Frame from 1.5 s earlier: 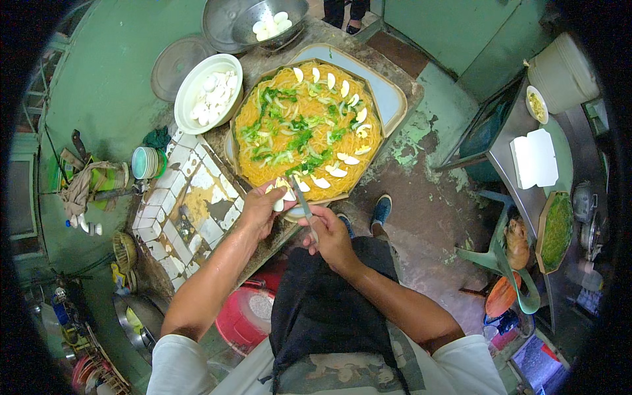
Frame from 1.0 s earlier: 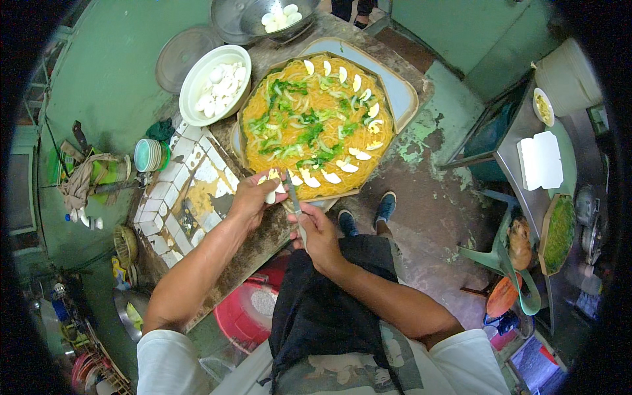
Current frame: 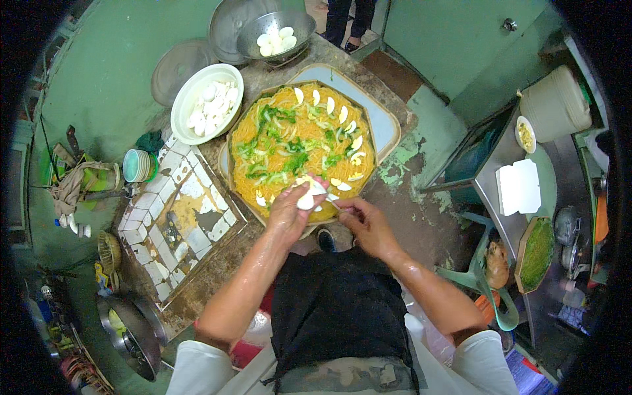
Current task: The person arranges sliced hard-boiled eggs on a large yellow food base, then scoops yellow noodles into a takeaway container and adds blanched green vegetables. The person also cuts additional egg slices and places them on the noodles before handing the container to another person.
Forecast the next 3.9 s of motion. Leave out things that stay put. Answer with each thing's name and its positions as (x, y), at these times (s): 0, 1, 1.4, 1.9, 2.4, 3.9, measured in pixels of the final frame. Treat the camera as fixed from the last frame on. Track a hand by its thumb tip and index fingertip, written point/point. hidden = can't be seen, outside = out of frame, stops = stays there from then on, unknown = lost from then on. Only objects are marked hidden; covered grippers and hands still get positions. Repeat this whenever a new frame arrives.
small knife: (333, 204) (329, 200) (316, 198) (299, 201) (297, 192) (279, 214)
peeled hard-boiled egg: (309, 194) (305, 196) (291, 202) (263, 204) (276, 202) (266, 186)
left hand: (306, 184)/(312, 177) (304, 185)/(307, 179) (292, 192)/(296, 187) (267, 198)/(269, 187) (272, 189)/(288, 181) (261, 181)/(269, 174)
right hand: (342, 219)/(339, 207) (341, 215)/(336, 205) (329, 214)/(323, 205) (309, 213)/(303, 209) (289, 213)/(295, 213) (283, 229)/(284, 217)

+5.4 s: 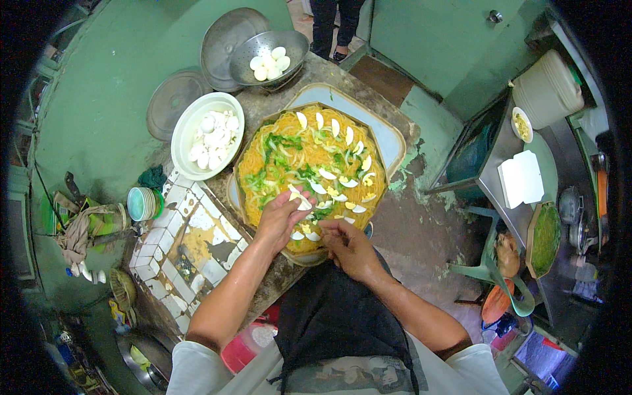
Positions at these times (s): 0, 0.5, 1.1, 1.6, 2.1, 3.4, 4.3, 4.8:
small knife: (322, 227) (306, 214) (289, 220) (322, 192) (311, 202) hidden (429, 157) (437, 173)
peeled hard-boiled egg: (300, 198) (289, 201) (273, 199) (299, 186) hidden hidden hidden hidden
left hand: (298, 198)/(303, 190) (290, 203)/(293, 194) (273, 202)/(278, 194) (296, 186)/(301, 179) (276, 195)/(287, 189) (268, 251)/(273, 241) (278, 55)/(272, 50) (289, 55)/(282, 53)
right hand: (327, 236)/(323, 228) (313, 231)/(311, 223) (296, 233)/(290, 227) (332, 202)/(329, 199) (321, 215)/(317, 209) (368, 127)/(368, 123) (428, 165)/(425, 168) (437, 189)/(432, 185)

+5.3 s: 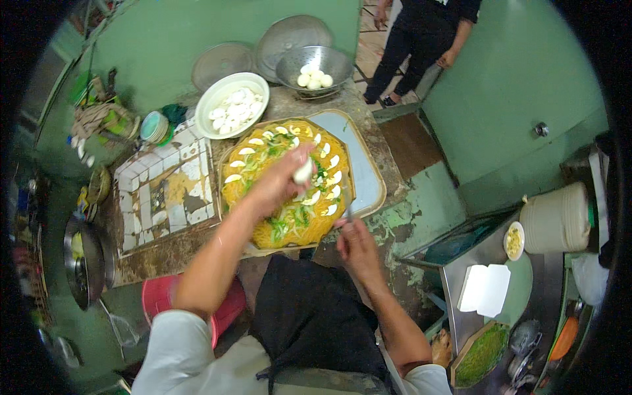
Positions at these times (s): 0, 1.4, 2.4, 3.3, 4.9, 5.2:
small knife: (349, 212) (278, 242) (307, 261) (286, 252) (235, 242) (268, 250)
peeled hard-boiled egg: (303, 171) (263, 235) (292, 239) (265, 240) (226, 220) (255, 228)
left hand: (303, 153)/(315, 150) (264, 230)/(274, 218) (294, 233)/(299, 226) (268, 235)/(273, 227) (228, 217)/(234, 213) (255, 221)/(263, 217)
right hand: (348, 225)/(339, 225) (282, 268)/(287, 252) (314, 275)/(313, 264) (288, 270)/(288, 263) (233, 251)/(235, 243) (267, 261)/(270, 251)

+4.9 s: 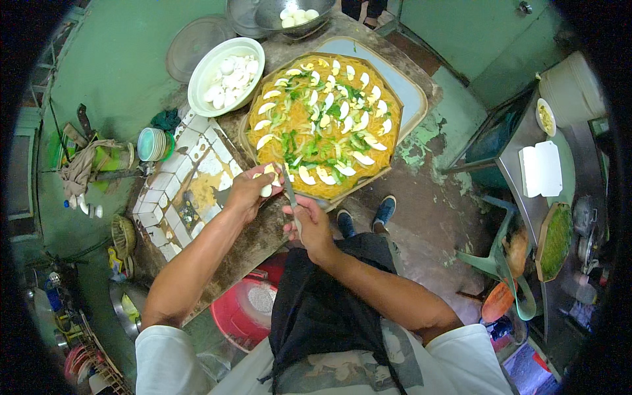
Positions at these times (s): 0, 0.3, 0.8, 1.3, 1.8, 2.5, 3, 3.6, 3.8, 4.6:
small knife: (291, 197) (333, 187) (351, 185) (336, 171) (316, 175) (323, 182) (341, 162) (339, 159) (336, 145) (317, 167)
peeled hard-boiled egg: (270, 180) (307, 170) (326, 164) (313, 168) (293, 168) (298, 172) (319, 141) (313, 143) (314, 139) (303, 143)
left hand: (272, 174)/(275, 169) (305, 162)/(311, 156) (325, 154)/(329, 149) (311, 156)/(315, 153) (296, 157)/(301, 155) (292, 164)/(302, 159) (313, 139)/(319, 134) (310, 140)/(316, 134) (313, 136)/(318, 130) (302, 140)/(309, 136)
right hand: (294, 208)/(291, 199) (338, 199)/(335, 188) (360, 191)/(355, 180) (344, 189)/(340, 180) (321, 192)/(319, 185) (332, 200)/(330, 187) (349, 171)/(345, 160) (348, 170)/(344, 158) (348, 160)/(345, 154) (323, 179)/(320, 171)

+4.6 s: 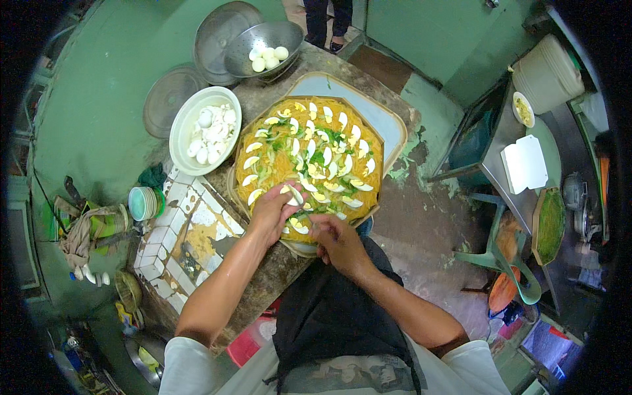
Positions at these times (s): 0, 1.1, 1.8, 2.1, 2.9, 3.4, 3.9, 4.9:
small knife: (309, 218) (296, 215) (295, 181) (297, 194) (297, 158) (344, 154) (405, 197) (433, 162)
peeled hard-boiled egg: (292, 195) (282, 193) (278, 173) (277, 170) (279, 152) hidden hidden hidden
left hand: (290, 192)/(296, 186) (276, 190)/(281, 183) (273, 172)/(278, 166) (271, 170)/(276, 163) (272, 152)/(273, 148) (262, 220)/(257, 212) (238, 158)/(236, 156) (284, 231)/(256, 230)
right hand: (317, 230)/(313, 221) (303, 225)/(300, 215) (310, 196)/(306, 188) (306, 202)/(302, 193) (306, 167)/(301, 163) (362, 167)/(353, 162) (397, 203)/(395, 193) (330, 90)/(325, 86)

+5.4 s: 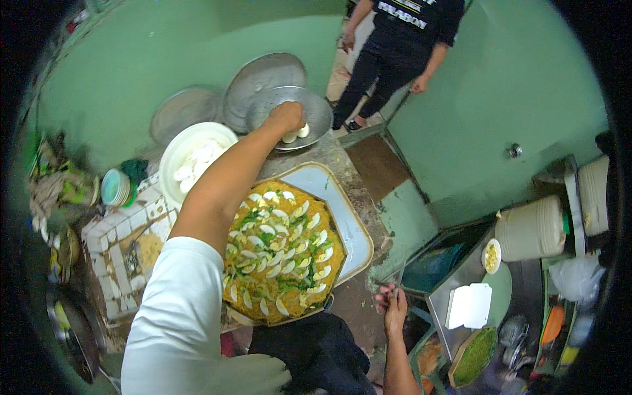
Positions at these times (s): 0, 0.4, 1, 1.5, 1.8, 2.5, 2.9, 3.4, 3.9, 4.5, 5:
small knife: (400, 276) (393, 291) (324, 274) (282, 306) (258, 323) (295, 328) (303, 317) (311, 315) (305, 312) (291, 311) (278, 308)
peeled hard-boiled egg: hidden hidden (304, 253) (264, 299) (247, 313) (278, 314) (280, 305) (287, 305) (280, 299) (271, 297) (260, 297)
left hand: (298, 127)/(296, 120) (309, 133)/(303, 125) (313, 261)/(306, 232) (267, 304)/(264, 281) (244, 316)/(247, 295) (277, 312)/(284, 302) (280, 305)/(282, 293) (287, 302)/(292, 293) (280, 295)/(284, 285) (270, 294)/(274, 286) (262, 294)/(266, 285)
right hand: (391, 290)/(389, 284) (380, 306)/(379, 299) (331, 293)/(327, 285) (287, 317)/(294, 312) (264, 337)/(269, 330) (303, 344)/(302, 332) (309, 330)/(304, 323) (323, 326)/(320, 316) (312, 323)/(310, 311) (299, 324)/(297, 313) (285, 327)/(285, 315)

